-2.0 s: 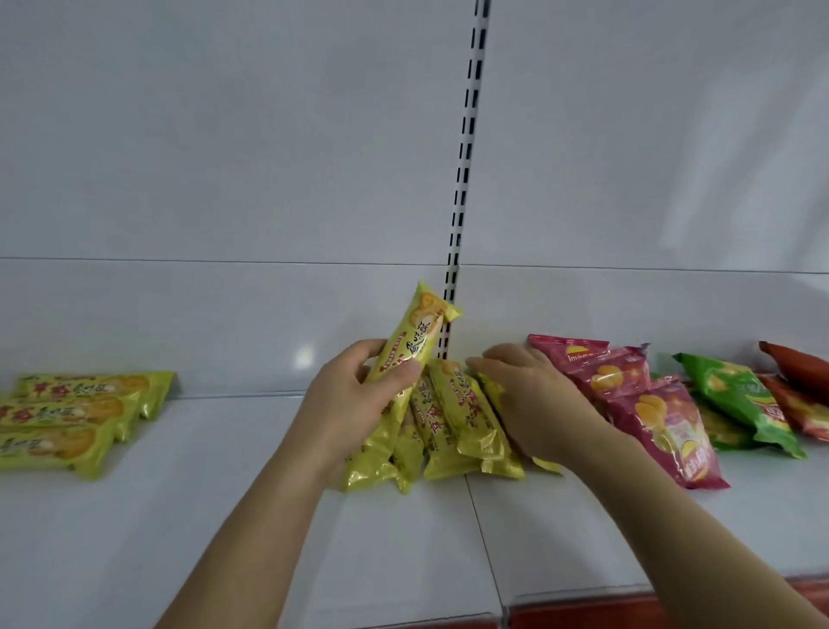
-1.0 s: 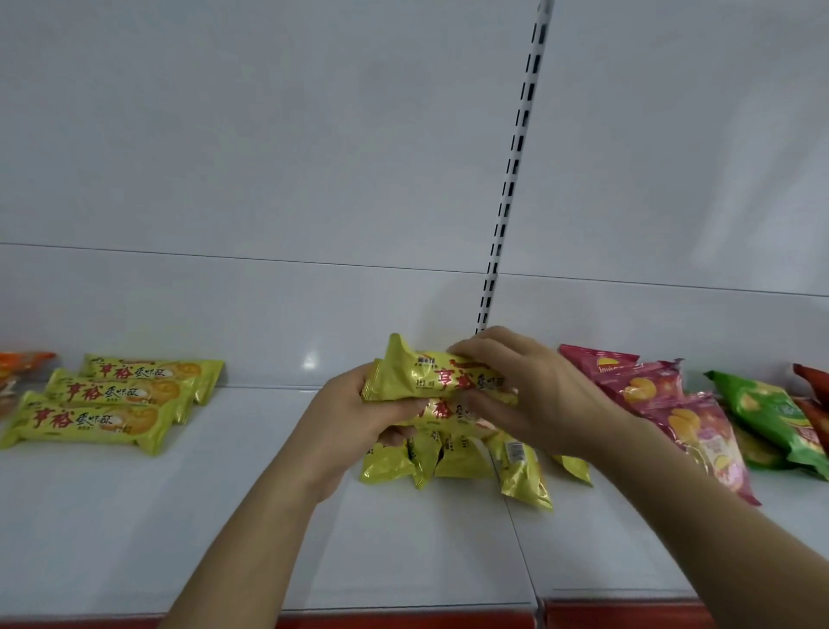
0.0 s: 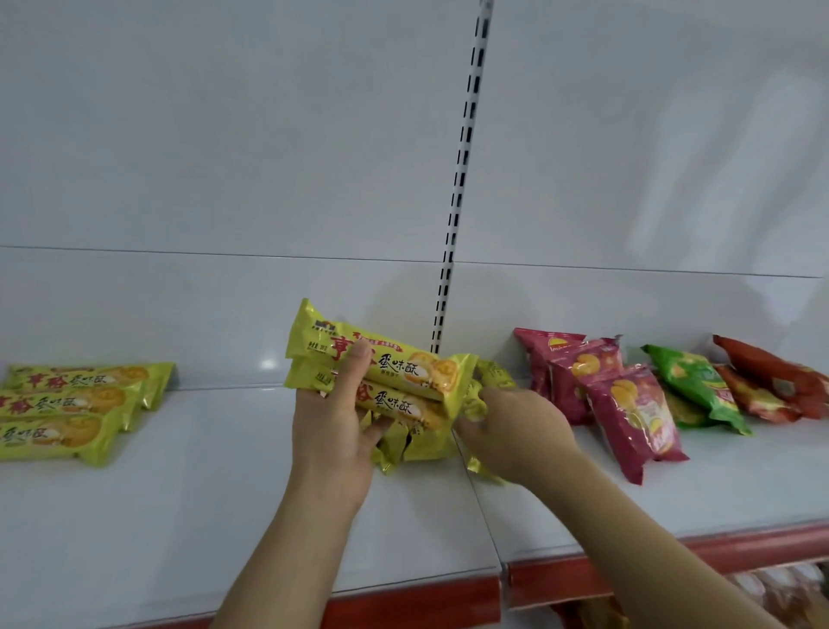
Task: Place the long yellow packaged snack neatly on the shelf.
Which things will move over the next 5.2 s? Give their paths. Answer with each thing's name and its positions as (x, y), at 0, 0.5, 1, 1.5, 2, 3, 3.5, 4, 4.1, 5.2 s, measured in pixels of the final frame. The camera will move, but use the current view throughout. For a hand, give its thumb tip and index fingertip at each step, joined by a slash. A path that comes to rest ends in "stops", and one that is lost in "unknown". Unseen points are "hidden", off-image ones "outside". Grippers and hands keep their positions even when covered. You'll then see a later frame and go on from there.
long yellow snack pack: (373, 399) (345, 414) (247, 473) outside outside outside outside outside outside outside
long yellow snack pack: (382, 359) (351, 370) (238, 425) outside outside outside outside stops
long yellow snack pack: (477, 409) (467, 340) (298, 407) outside (9, 466) stops
left hand: (368, 345)/(358, 338) (342, 361)/(325, 351) (245, 415)/(191, 408) outside outside outside outside outside outside (73, 491)/(104, 457)
right hand: (461, 410)/(481, 413) (493, 359)/(474, 351) (313, 441)/(311, 379) (33, 463)/(40, 395) outside/(22, 450) outside outside outside outside (212, 465)/(257, 421)

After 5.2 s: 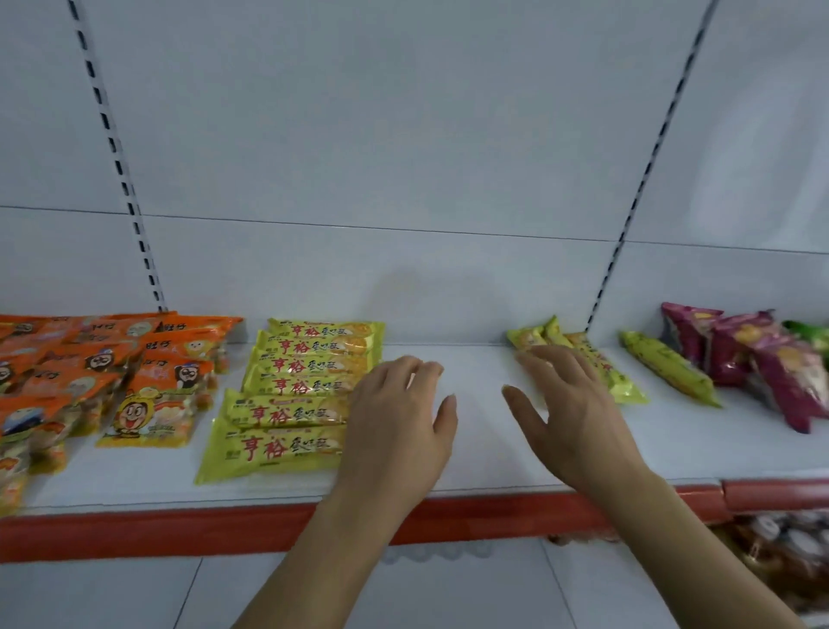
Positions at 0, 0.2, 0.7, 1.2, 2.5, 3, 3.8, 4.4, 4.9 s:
long yellow snack pack: (670, 367) (670, 367) (675, 356) (615, 318) (522, 328) (512, 330) (570, 408) (566, 393) (546, 411)
long yellow snack pack: (606, 368) (606, 368) (606, 368) (606, 368) (521, 348) (516, 362) (499, 346) (492, 381) (475, 388)
long yellow snack pack: (560, 337) (560, 337) (560, 337) (560, 337) (560, 337) (586, 351) (545, 311) (522, 335) (499, 342)
long yellow snack pack: (531, 341) (531, 341) (531, 341) (531, 341) (531, 341) (531, 341) (531, 341) (545, 356) (547, 328)
left hand: (445, 393)/(432, 377) (548, 381)/(523, 369) (638, 367)/(615, 370) (647, 315)/(603, 321) (560, 309)/(550, 318) (550, 319)/(541, 326) (569, 304)/(490, 284) (544, 316)/(482, 299) (513, 323)/(435, 307)
right hand: (511, 386)/(523, 359) (605, 382)/(610, 357) (691, 371)/(695, 376) (665, 354)/(647, 335) (622, 313)/(601, 318) (592, 349)/(590, 346) (558, 349)/(553, 303) (544, 365)/(556, 360) (573, 337)/(568, 307)

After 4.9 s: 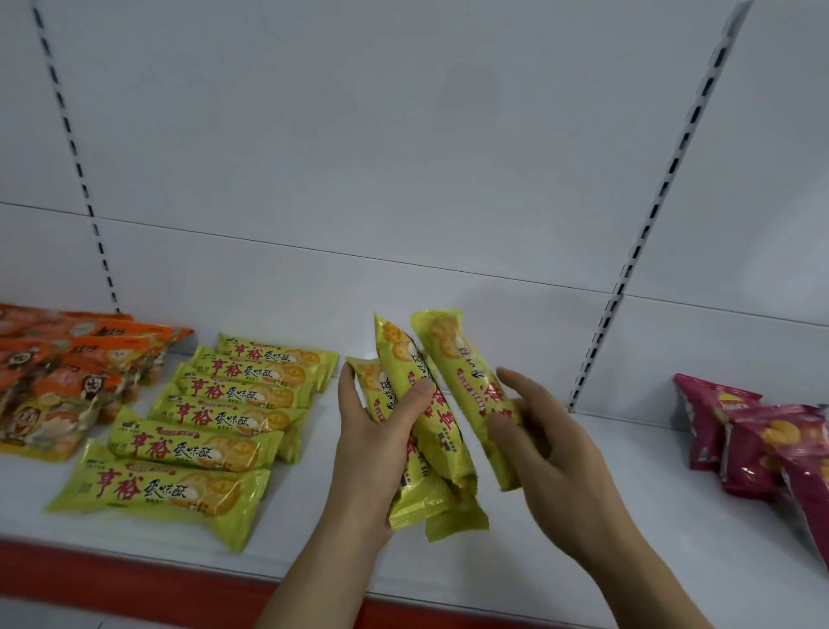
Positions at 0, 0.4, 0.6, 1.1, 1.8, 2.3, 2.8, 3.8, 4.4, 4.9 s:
long yellow snack pack: (456, 499) (402, 524) (378, 571) (184, 456) (55, 413) (97, 378) (107, 371) (143, 412) (112, 419) (85, 454)
long yellow snack pack: (404, 447) (344, 473) (312, 510) (75, 475) outside outside (13, 396) (69, 361) (59, 370) (36, 389)
long yellow snack pack: (425, 399) (364, 409) (337, 431) (87, 397) outside outside outside (9, 287) outside outside
long yellow snack pack: (471, 393) (428, 434) (397, 471) (232, 360) (203, 325) (214, 330) (209, 329) hidden hidden hidden
left hand: (429, 381)/(355, 348) (388, 391)/(315, 366) (366, 416)/(324, 386) (81, 366)/(84, 353) outside/(17, 303) (42, 321)/(50, 294) (57, 304)/(62, 295) (126, 309)/(112, 287) (132, 318)/(122, 290) (131, 351)/(130, 302)
right hand: (494, 412)/(492, 373) (453, 432)/(416, 385) (403, 455)/(369, 384) (270, 389)/(295, 346) (242, 354)/(258, 319) (254, 356)/(264, 328) (252, 346)/(261, 319) (109, 351)/(130, 317) (130, 317)/(146, 316) (195, 352)/(134, 292)

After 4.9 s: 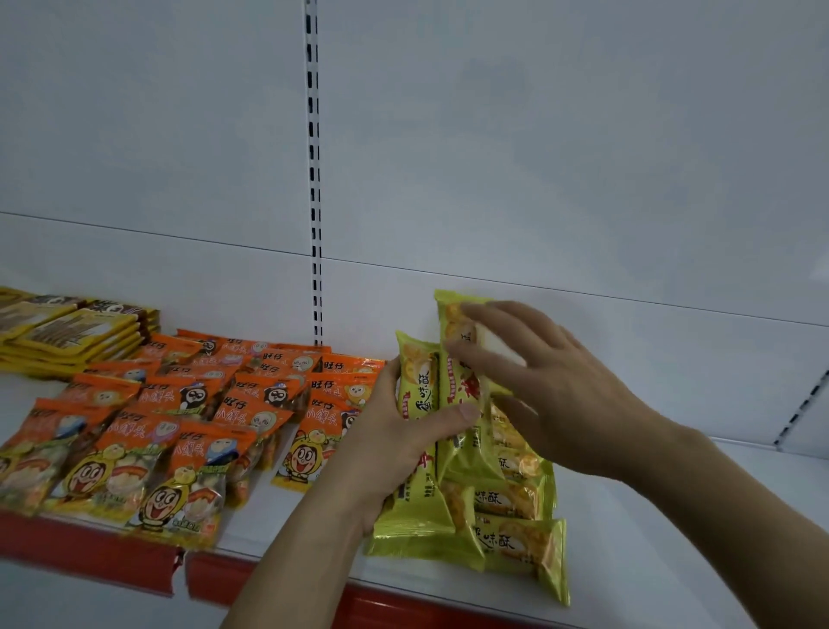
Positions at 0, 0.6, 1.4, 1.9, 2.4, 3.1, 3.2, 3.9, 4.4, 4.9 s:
long yellow snack pack: (453, 506) (418, 423) (428, 424) (471, 384) (510, 362) (482, 383) (471, 383) (457, 416) (467, 418) (476, 419)
long yellow snack pack: (417, 444) (375, 434) (391, 432) (418, 429) (408, 417) (424, 415) (415, 414) (390, 424) (456, 386) (462, 406)
long yellow snack pack: (464, 386) (486, 358) (460, 390) (464, 393) stops
left hand: (484, 405)/(438, 350) (408, 380)/(386, 358) (410, 384)/(395, 360) (445, 390)/(447, 373) (439, 370)/(434, 360) (443, 360)/(453, 351) (431, 359)/(438, 352) (367, 356)/(398, 372) (429, 349)/(449, 353) (474, 368)/(482, 367)
right hand: (495, 399)/(450, 343) (485, 372)/(488, 338) (468, 367)/(466, 353) (466, 386)/(468, 364) (525, 373)/(512, 367) (475, 353)/(472, 326) (463, 370)/(465, 341) (468, 434)/(457, 396) (477, 423)/(475, 384) (506, 423)/(489, 355)

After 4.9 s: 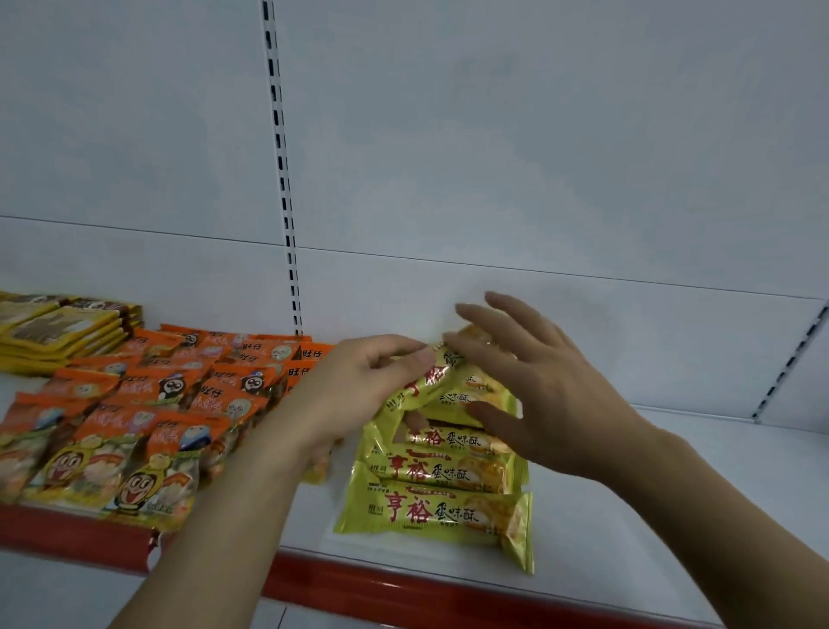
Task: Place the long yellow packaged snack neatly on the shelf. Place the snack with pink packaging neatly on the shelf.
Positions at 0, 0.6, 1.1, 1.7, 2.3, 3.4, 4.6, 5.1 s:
long yellow snack pack: (421, 383) (426, 416) (440, 425) stops
left hand: (433, 346)/(444, 346) (410, 420)/(411, 384) (421, 391)/(415, 361) (803, 476)/(740, 423) outside outside outside outside
right hand: (469, 400)/(451, 333) (459, 442)/(452, 410) (484, 420)/(501, 373) outside outside outside outside outside

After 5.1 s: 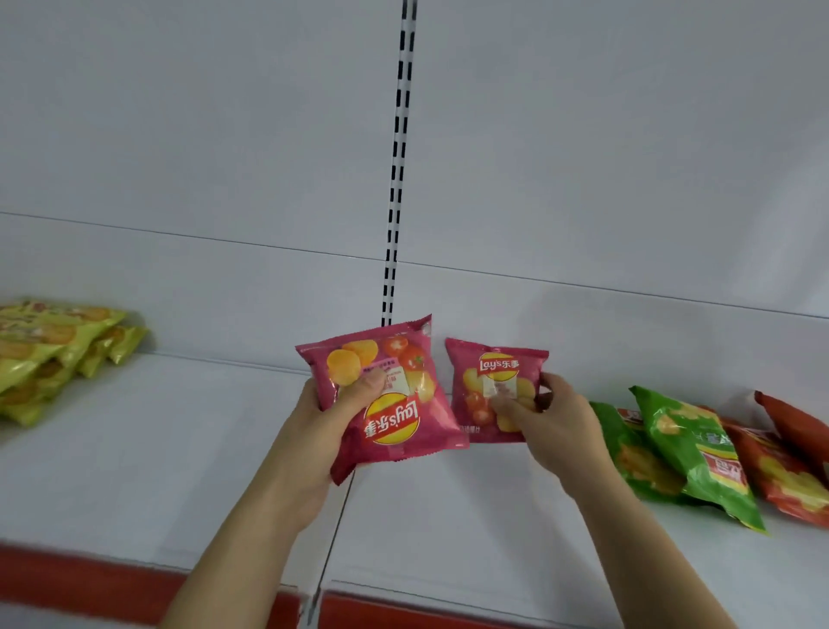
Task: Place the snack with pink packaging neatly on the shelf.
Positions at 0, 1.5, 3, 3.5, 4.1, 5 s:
pink Lay's chip bag: (383, 396) outside outside (7, 413) outside (104, 349)
pink Lay's chip bag: (347, 460) outside (114, 333) (133, 316) (176, 372) (54, 406)
pink Lay's chip bag: (495, 389) (179, 347) outside stops
left hand: (391, 372)/(379, 361) outside outside/(16, 374) outside/(44, 365) outside (48, 348)/(81, 343)
right hand: (492, 395)/(517, 385) (200, 352)/(233, 344) (84, 344)/(119, 287) (105, 331)/(143, 326) (168, 349)/(179, 373) (101, 350)/(172, 352)

